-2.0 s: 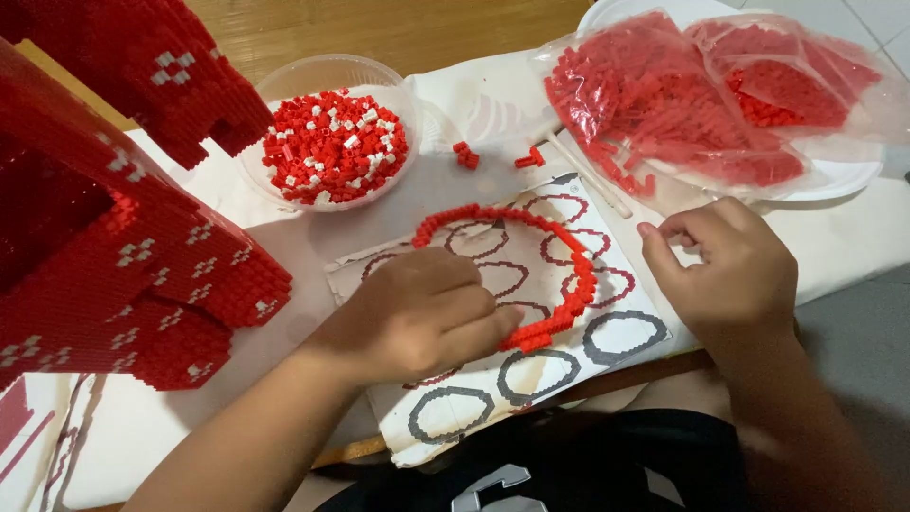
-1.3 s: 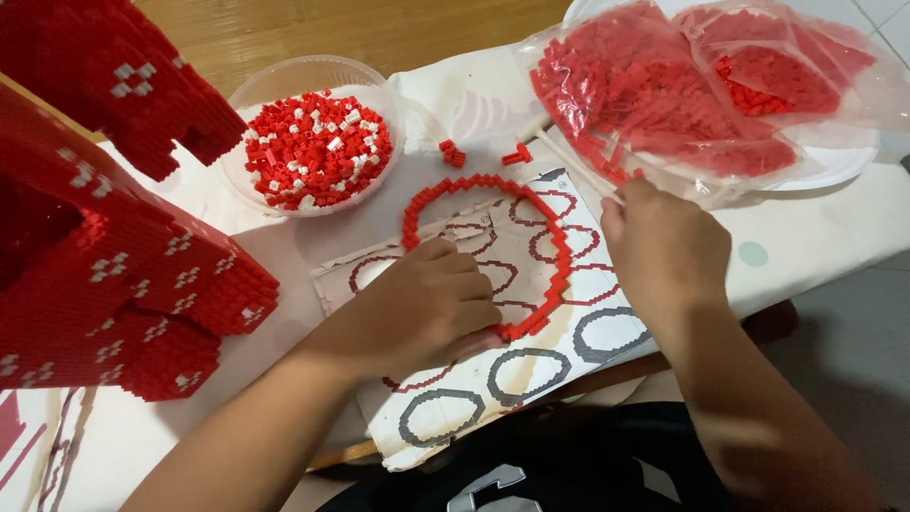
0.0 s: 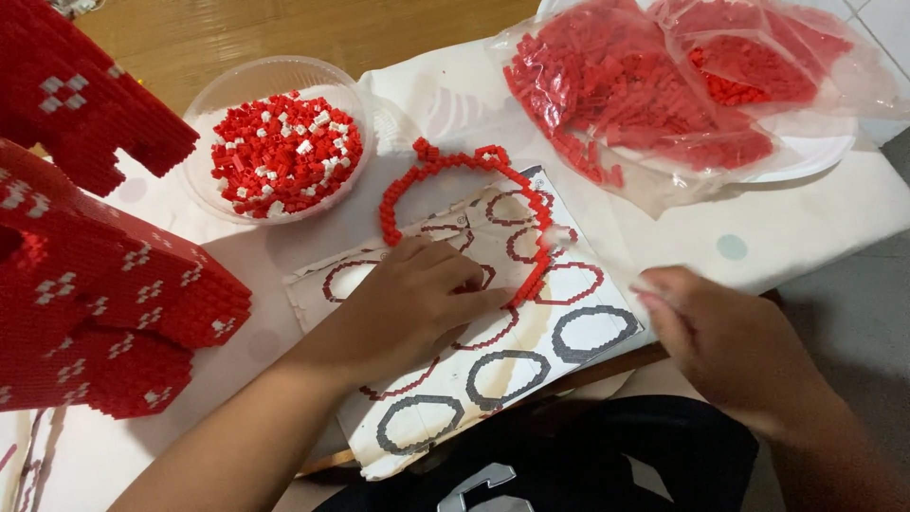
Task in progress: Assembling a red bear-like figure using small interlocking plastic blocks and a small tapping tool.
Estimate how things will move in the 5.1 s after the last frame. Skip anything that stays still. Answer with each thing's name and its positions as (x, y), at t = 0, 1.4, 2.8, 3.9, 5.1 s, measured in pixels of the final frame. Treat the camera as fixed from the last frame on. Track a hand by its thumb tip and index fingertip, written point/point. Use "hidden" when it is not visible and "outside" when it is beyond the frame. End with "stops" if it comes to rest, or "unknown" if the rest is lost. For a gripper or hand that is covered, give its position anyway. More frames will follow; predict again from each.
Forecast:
ring of red interlocking blocks: (466, 235) (464, 231) (550, 264) (523, 268) (523, 266)
small white plastic hammer: (611, 266) (608, 268) (696, 220) (642, 220) (558, 206)
left hand: (475, 307)/(509, 299) (470, 295)/(504, 292) (496, 331)/(475, 336) (458, 330)/(474, 248) (471, 331)/(477, 265)
right hand: (646, 303)/(644, 285) (667, 313)/(646, 299) (755, 264)/(737, 255) (694, 262)/(692, 277) (596, 240)/(603, 251)

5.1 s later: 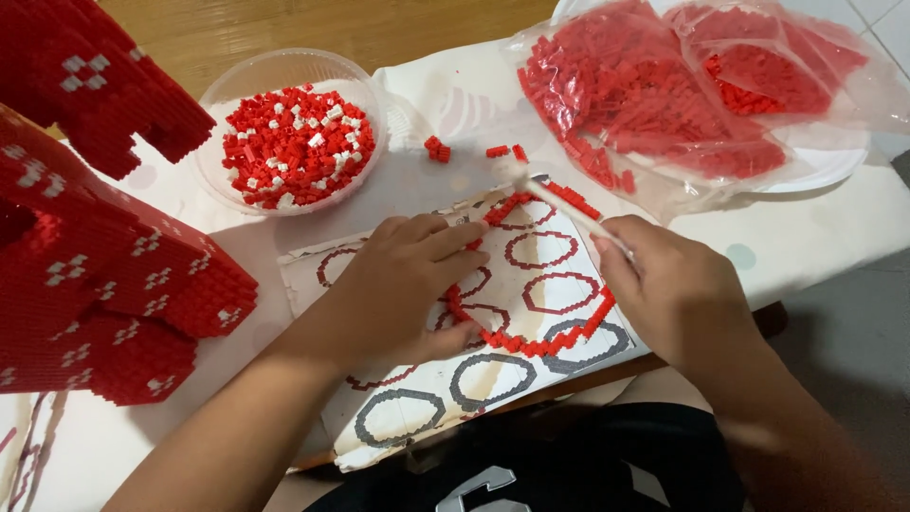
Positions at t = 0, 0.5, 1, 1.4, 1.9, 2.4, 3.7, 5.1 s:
ring of red interlocking blocks: (532, 269) (533, 270) (536, 268) (556, 285) (571, 299) (572, 298) (566, 298) (344, 376)
small white plastic hammer: (569, 210) (593, 192) (628, 185) (698, 214) (676, 235) (715, 253) (611, 258) (353, 302)
left hand: (477, 332)/(486, 267) (475, 334)/(486, 266) (483, 346)/(486, 294) (463, 316)/(488, 321) (498, 336)/(501, 313) (502, 335)/(490, 315) (499, 333)/(493, 309) (312, 383)/(276, 330)
right hand: (605, 246)/(611, 257) (626, 242)/(613, 227) (671, 233)/(651, 227) (750, 263)/(726, 255) (730, 278)/(711, 266) (742, 294)/(721, 280) (670, 306)/(658, 291) (417, 323)/(417, 309)

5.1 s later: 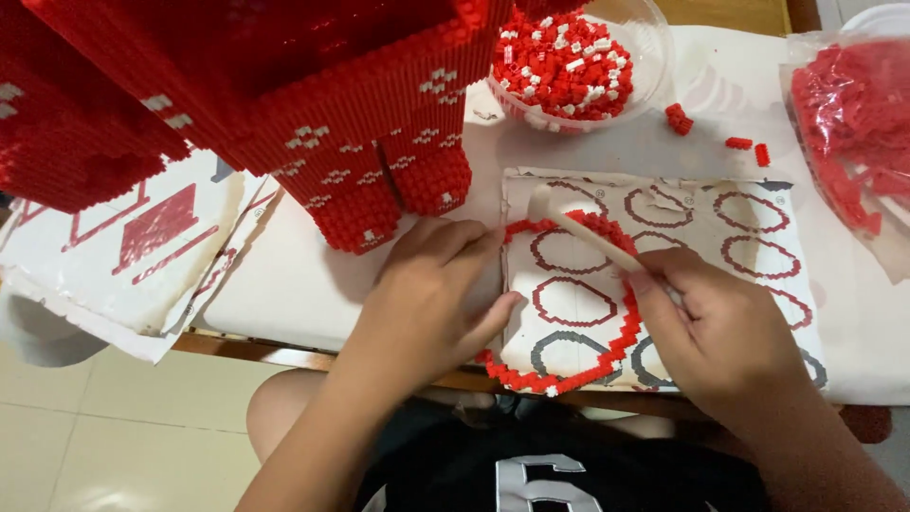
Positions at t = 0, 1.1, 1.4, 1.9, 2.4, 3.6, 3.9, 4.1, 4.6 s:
ring of red interlocking blocks: (555, 304) (553, 306) (555, 306) (555, 307) (555, 308) (658, 370) (723, 371) (784, 401) (781, 400)
small white plastic hammer: (591, 238) (662, 242) (593, 247) (687, 237) (607, 248) outside stops
left hand: (516, 299)/(500, 236) (501, 298)/(486, 261) (503, 297)/(493, 256) (499, 295)/(495, 250) (499, 294)/(495, 250) (609, 420)/(626, 412) (597, 370)/(634, 331) (647, 339)/(645, 282) (672, 386)/(678, 345)
right hand: (638, 282)/(629, 270) (698, 298)/(680, 281) (643, 296)/(636, 307) (695, 290)/(673, 279) (643, 294)/(626, 300) (796, 344)/(729, 319) (869, 344)/(833, 373) (895, 374)/(845, 403) (829, 386)/(815, 360)

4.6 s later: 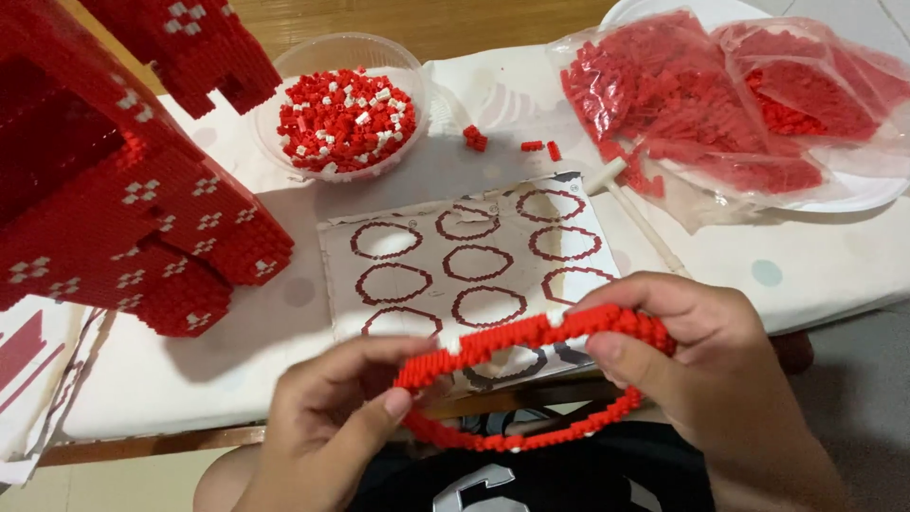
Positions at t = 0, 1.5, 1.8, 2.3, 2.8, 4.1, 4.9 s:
ring of red interlocking blocks: (532, 373) (539, 421) (539, 385) (583, 343) (589, 338) (580, 344) (582, 344)
left hand: (407, 390)/(428, 349) (531, 372)/(532, 372) (514, 350)/(527, 324) (489, 324)/(490, 258) (509, 361)/(503, 283) (552, 401)/(549, 357) (569, 418)/(569, 370)
right hand: (591, 346)/(578, 325) (572, 373)/(558, 378) (587, 347)/(571, 323) (544, 378)/(528, 341) (540, 332)/(534, 335) (581, 397)/(568, 364) (612, 388)/(581, 376)

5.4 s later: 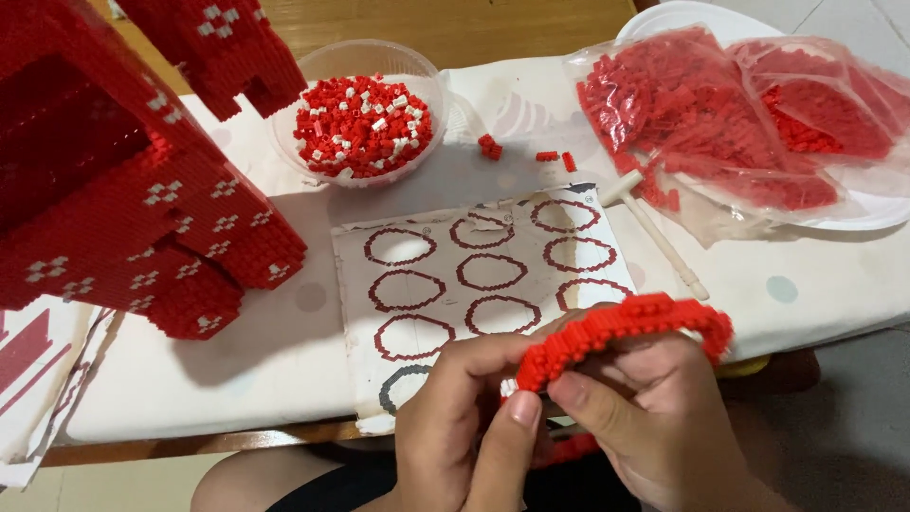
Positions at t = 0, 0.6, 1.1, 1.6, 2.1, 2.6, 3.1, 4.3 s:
ring of red interlocking blocks: (619, 367) (611, 374) (600, 362) (585, 354) (596, 345) (584, 349) (620, 291) (557, 307)
left hand: (526, 393)/(542, 353) (518, 390)/(540, 357) (577, 466)/(566, 405) (605, 471)/(578, 385) (630, 469)/(604, 370) (611, 439)/(584, 345) (562, 393)/(558, 348) (475, 351)/(481, 329)
right hand: (556, 386)/(536, 355) (545, 379)/(525, 360) (657, 390)/(601, 386) (653, 348)/(563, 345) (654, 279)/(601, 322) (626, 312)/(572, 337) (736, 250)/(673, 247) (614, 311)/(615, 286)

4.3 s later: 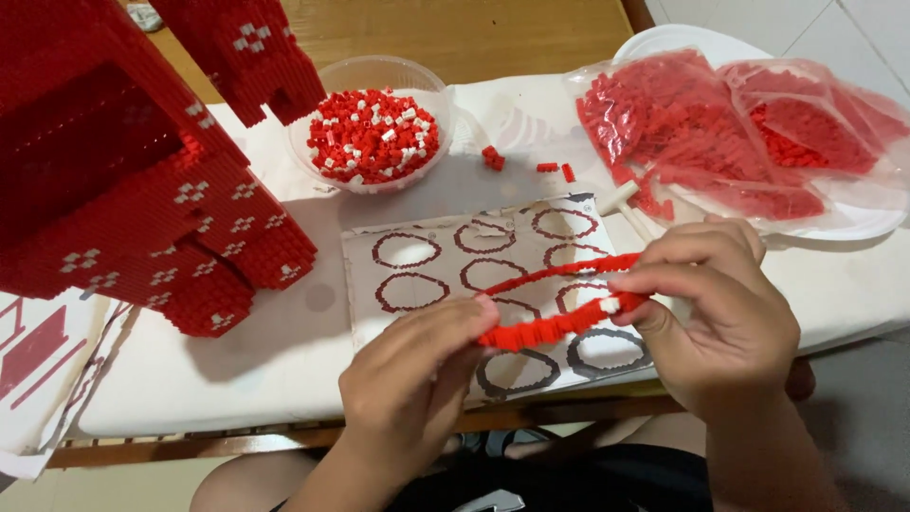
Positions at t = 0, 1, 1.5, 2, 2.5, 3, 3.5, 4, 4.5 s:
ring of red interlocking blocks: (562, 302) (549, 243) (511, 231) (502, 277) (526, 337) hidden hidden hidden hidden
left hand: (485, 342)/(491, 320) (449, 290)/(452, 272) (436, 298)/(430, 290) (419, 274)/(409, 225) (392, 272)/(428, 207) unknown
right hand: (616, 305)/(616, 283) (645, 213)/(625, 194) (597, 244)/(597, 204) (581, 230)/(565, 203) (527, 269)/(511, 286) unknown

